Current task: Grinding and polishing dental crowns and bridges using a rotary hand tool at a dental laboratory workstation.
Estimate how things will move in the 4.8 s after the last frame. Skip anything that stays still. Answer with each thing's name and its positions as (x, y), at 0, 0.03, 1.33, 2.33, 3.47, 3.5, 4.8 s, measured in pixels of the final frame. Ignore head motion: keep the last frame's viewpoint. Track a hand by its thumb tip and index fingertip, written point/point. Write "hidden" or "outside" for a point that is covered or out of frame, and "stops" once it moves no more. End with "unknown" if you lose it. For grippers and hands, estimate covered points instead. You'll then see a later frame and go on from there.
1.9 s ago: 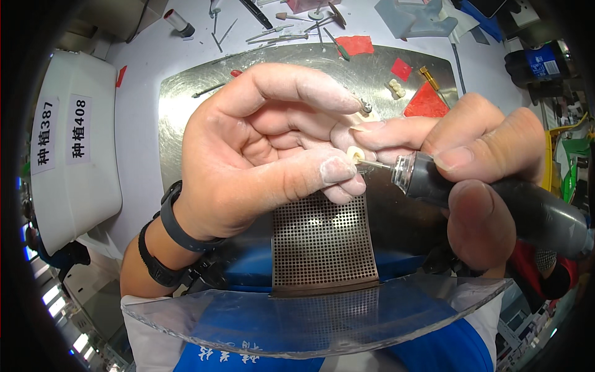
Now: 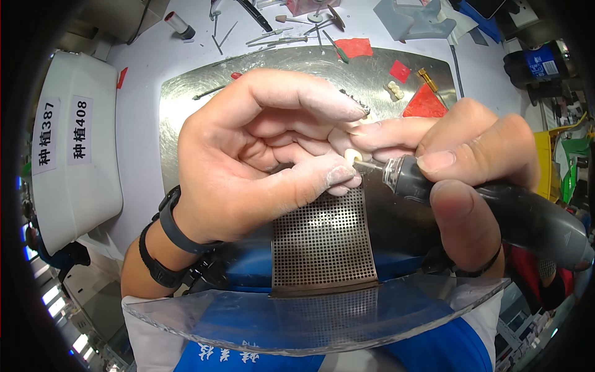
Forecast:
dark grey rotary handpiece: (488, 205) (488, 205) (484, 213) (491, 196) (488, 204) (491, 204) (485, 188)
small ivory dental crown: (352, 156) (351, 156) (340, 140) (343, 142) (343, 138) stops
left hand: (332, 169)/(324, 87) (331, 168)/(324, 87) (316, 143)/(332, 119) (316, 145)/(322, 121) (315, 150)/(333, 115) (316, 150)/(336, 115) (317, 142)/(335, 109)
right hand: (451, 207)/(447, 163) (453, 212)/(450, 166) (442, 222)/(441, 172) (470, 207)/(453, 158) (487, 211)/(458, 164) (490, 208)/(461, 161) (469, 199)/(456, 148)

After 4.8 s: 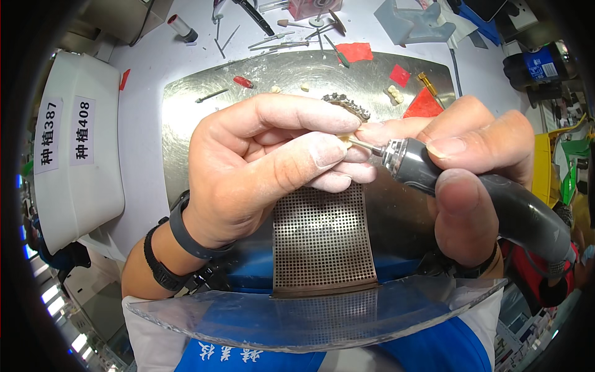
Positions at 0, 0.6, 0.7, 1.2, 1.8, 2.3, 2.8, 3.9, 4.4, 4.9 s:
dark grey rotary handpiece: (485, 191) (500, 191) (502, 192) (494, 198) (493, 194) (502, 205) (494, 194) (494, 199) stops
small ivory dental crown: (345, 140) (347, 137) (348, 136) (351, 139) (352, 140) (347, 142) (351, 133) (351, 141) (355, 140) (358, 154)
left hand: (322, 146)/(340, 113) (324, 147)/(345, 104) (328, 153)/(349, 105) (333, 159)/(353, 115) (335, 157)/(357, 122) (334, 156)/(358, 115) (334, 144)/(350, 107) (336, 159)/(347, 128) (335, 152)/(352, 128) (342, 170)/(358, 138)
right hand: (470, 202)/(458, 152) (497, 191)/(466, 144) (500, 194)/(470, 148) (482, 209)/(462, 155) (463, 198)/(455, 151) (505, 211)/(487, 164) (485, 211)/(474, 151) (463, 211)/(461, 156) (478, 209)/(464, 157) (461, 188)/(450, 160)

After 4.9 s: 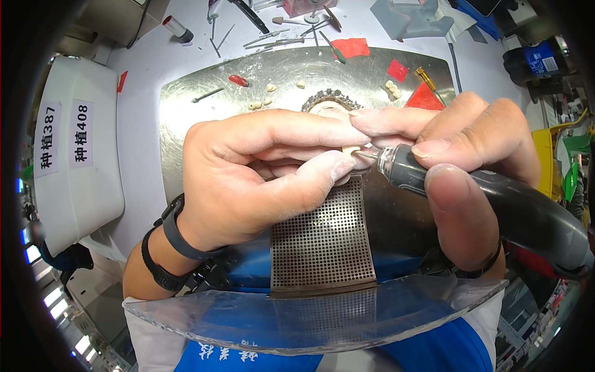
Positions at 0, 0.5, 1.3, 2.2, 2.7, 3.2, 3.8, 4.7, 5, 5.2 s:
dark grey rotary handpiece: (491, 195) (488, 196) (525, 142) (517, 138) (515, 138) (514, 137) (429, 157) (434, 149) (445, 145) (446, 143)
small ivory dental crown: (351, 151) (349, 153) hidden (335, 91) (334, 92) (334, 93) (344, 86) (342, 91) (349, 91) (352, 92)
plaster dental model with metal framework: (331, 113) (331, 113) (331, 113) (331, 113) (331, 113) (345, 135) (328, 133) (326, 131) (330, 130) (331, 129)
left hand: (335, 167)/(350, 135) (332, 169)/(350, 137) (297, 82)/(333, 71) (307, 98)/(331, 73) (329, 100)/(322, 84) (326, 160)/(336, 78) (324, 177)/(327, 66) (325, 181)/(330, 73) (322, 186)/(332, 85) (316, 182)/(327, 89)
right hand: (455, 184)/(444, 155) (447, 184)/(438, 157) (495, 92)/(475, 68) (469, 81)/(448, 63) (468, 85)/(439, 62) (460, 76)/(434, 55) (367, 112)/(360, 90) (377, 103)/(364, 85) (383, 94)/(375, 76) (386, 95)/(380, 76)

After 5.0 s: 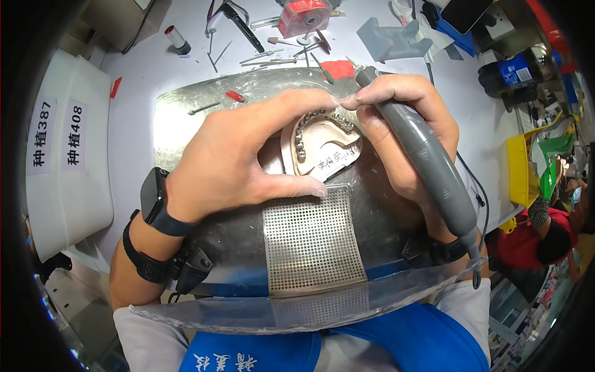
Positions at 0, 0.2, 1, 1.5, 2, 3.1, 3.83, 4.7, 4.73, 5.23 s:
dark grey rotary handpiece: (423, 153) (424, 152) (412, 143) (421, 133) (441, 132) (417, 142) (421, 131) (432, 134) (432, 134) (421, 142)
left hand: (312, 196)/(322, 104) (306, 193)/(317, 107) (312, 195)/(310, 104) (313, 193)/(313, 104) (313, 196)/(323, 105) (315, 192)/(312, 100) (314, 190)/(311, 104) (312, 190)/(323, 107) (312, 191)/(323, 108) (316, 198)/(320, 84)
right hand: (368, 111)/(363, 96) (371, 112)/(367, 96) (342, 108)/(344, 79) (345, 106)/(346, 86) (376, 95)/(372, 77) (343, 107)/(342, 83) (343, 102)/(345, 80) (366, 102)/(364, 81) (366, 102)/(364, 82) (345, 111)/(350, 81)

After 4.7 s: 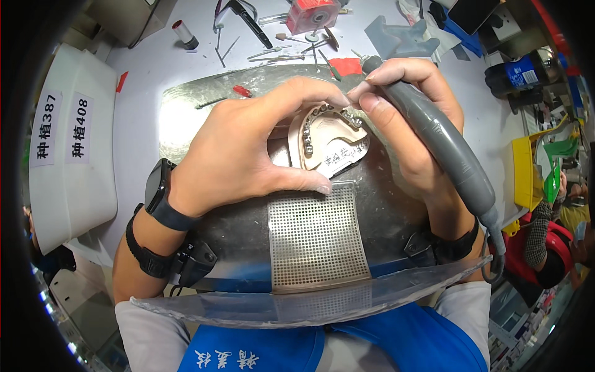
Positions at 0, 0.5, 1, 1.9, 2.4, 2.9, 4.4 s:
dark grey rotary handpiece: (439, 133) (427, 141) (444, 144) (458, 201) (458, 203) (454, 203) (471, 183)
left hand: (318, 188)/(330, 104) (322, 194)/(327, 81) (326, 157)/(337, 121) (331, 151)/(332, 115) (335, 147)/(335, 113) (334, 150)/(334, 117) (329, 136)/(343, 119)
right hand: (373, 100)/(372, 79) (353, 108)/(358, 77) (368, 137)/(381, 96) (421, 229)/(414, 166) (426, 203)/(445, 162) (413, 201)/(439, 161) (430, 184)/(436, 149)

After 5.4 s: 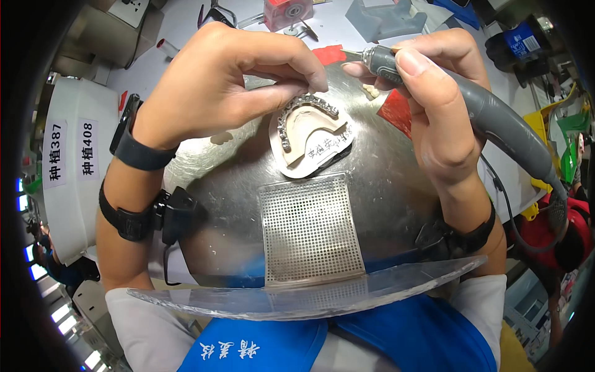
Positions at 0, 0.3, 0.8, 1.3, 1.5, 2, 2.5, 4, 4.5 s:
dark grey rotary handpiece: (479, 107) (478, 106) (470, 96) (429, 107) (416, 97) (398, 89) (413, 83) (420, 81) (436, 115)
small ivory dental crown: (306, 120) (303, 119) hidden hidden hidden hidden hidden hidden (308, 100)
left hand: (294, 90)/(313, 82) (292, 97)/(309, 89) (313, 170)/(329, 145) (326, 173)/(342, 157) (323, 162)/(344, 151) (265, 109)/(278, 81) (268, 87)/(271, 78) (282, 87)/(281, 89) (300, 105)/(310, 90)
right hand: (423, 62)/(405, 48) (425, 60)/(404, 45) (428, 46)/(410, 32) (361, 38)/(363, 33) (365, 41)/(370, 38) (347, 49)/(351, 48) (356, 48)/(360, 47) (359, 40)/(354, 45) (357, 80)/(358, 57)

